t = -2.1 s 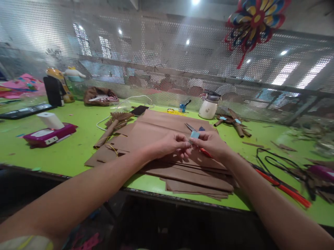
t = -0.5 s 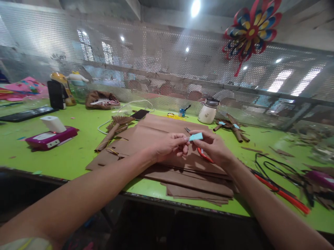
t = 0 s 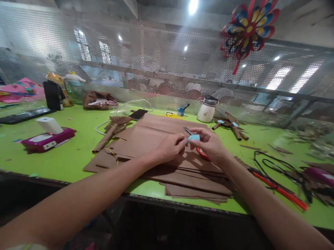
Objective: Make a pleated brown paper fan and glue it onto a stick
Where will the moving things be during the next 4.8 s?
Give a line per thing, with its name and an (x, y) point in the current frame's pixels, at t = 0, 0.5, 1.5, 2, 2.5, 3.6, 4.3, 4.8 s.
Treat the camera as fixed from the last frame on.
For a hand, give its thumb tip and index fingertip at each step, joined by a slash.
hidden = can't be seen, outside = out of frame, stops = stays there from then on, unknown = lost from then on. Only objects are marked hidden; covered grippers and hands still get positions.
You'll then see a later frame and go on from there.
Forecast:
small light blue paper: (194, 138) (194, 142) (189, 142) (189, 138) (189, 139) (191, 144) (187, 128) (184, 125)
dark blue glue gun: (201, 133) (201, 133) (201, 133) (201, 133) (201, 133) (201, 133) (201, 133) (206, 139)
left hand: (189, 142)/(186, 151) (192, 147)/(188, 152) (190, 143)/(186, 147) (189, 140)/(187, 143) (188, 137)/(185, 141) (190, 146)/(186, 149) (185, 135)/(182, 139) (183, 132)/(181, 135)
right hand: (192, 142)/(191, 132) (191, 142)/(191, 144) (192, 139)/(191, 144) (194, 135)/(192, 139) (191, 136)/(192, 141) (192, 141)/(192, 144) (211, 125)/(209, 129) (211, 148)/(211, 147)

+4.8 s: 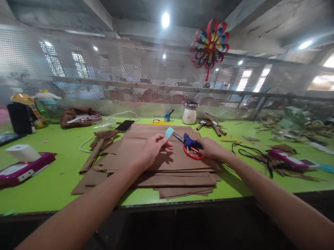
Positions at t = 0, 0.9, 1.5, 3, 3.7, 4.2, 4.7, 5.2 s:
small light blue paper: (169, 132) (170, 136) (170, 134) (157, 125) (161, 126) (163, 127) stops
red and yellow handled scissors: (188, 147) (188, 147) hidden (179, 148) (175, 149) (175, 150) (177, 150) (178, 150)
dark blue glue gun: (190, 142) (190, 127) (190, 133) stops
left hand: (169, 139)/(168, 142) (170, 141)/(168, 145) (170, 141)/(168, 144) (162, 133)/(162, 135) (164, 134)/(166, 135) (165, 135)/(168, 135) stops
right hand: (197, 149)/(197, 147) (195, 130)/(194, 127) unknown

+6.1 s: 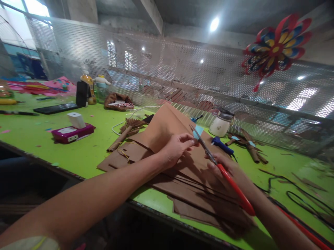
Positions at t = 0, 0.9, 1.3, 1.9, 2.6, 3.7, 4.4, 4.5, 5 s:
small light blue paper: (198, 132) (198, 133) (196, 139) (205, 170) (195, 141) (198, 142) stops
red and yellow handled scissors: (218, 165) (219, 166) (224, 160) (217, 162) (222, 162) (221, 167) (222, 167) (223, 166) (221, 162)
left hand: (198, 142)/(197, 144) (198, 142)/(198, 144) (199, 143)/(198, 148) (206, 172)/(205, 175) (196, 141)/(191, 143) (197, 143)/(194, 144) stops
right hand: (209, 165)/(207, 160) (210, 166)/(207, 163) (213, 159)/(212, 157) (211, 169)/(205, 153) (216, 165)/(212, 154) (212, 170)/(207, 162) (212, 168)/(209, 165) (213, 167)/(210, 164) (221, 164)/(219, 158)

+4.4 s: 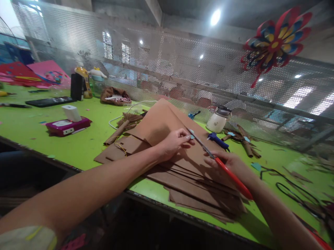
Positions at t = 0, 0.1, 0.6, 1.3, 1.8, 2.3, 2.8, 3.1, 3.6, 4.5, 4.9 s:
small light blue paper: (192, 136) (192, 138) (192, 137) (197, 140) (197, 143) (198, 144) (201, 148) (201, 148) (200, 147) stops
left hand: (193, 137)/(190, 139) (193, 137)/(190, 139) (191, 137)/(190, 140) (195, 141)/(197, 142) (196, 143)/(199, 145) (199, 146)/(200, 146) (198, 152)/(199, 153) (198, 153)/(199, 154) (198, 151)/(201, 153) (199, 146)/(197, 150) (201, 146)/(198, 151)
right hand: (207, 161)/(204, 158) (207, 159)/(205, 158) (216, 158)/(214, 152) (202, 140)/(196, 142) (200, 145)/(196, 143) (202, 146)/(200, 150) (203, 149)/(204, 153) (203, 149)/(204, 153) (202, 148)/(202, 152) stops

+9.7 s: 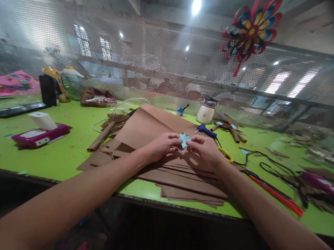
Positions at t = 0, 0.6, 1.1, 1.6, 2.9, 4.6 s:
small light blue paper: (184, 140) (183, 144) (181, 143) (184, 145) (220, 121) (182, 154)
left hand: (185, 142)/(185, 144) (184, 142)/(181, 145) (177, 127)/(183, 141) (185, 145)/(181, 147) (171, 124)/(169, 124) unknown
right hand: (188, 143)/(188, 145) (188, 144)/(187, 147) (187, 144)/(186, 147) (187, 140)/(185, 147) (224, 118)/(224, 121) (184, 149)/(185, 153)

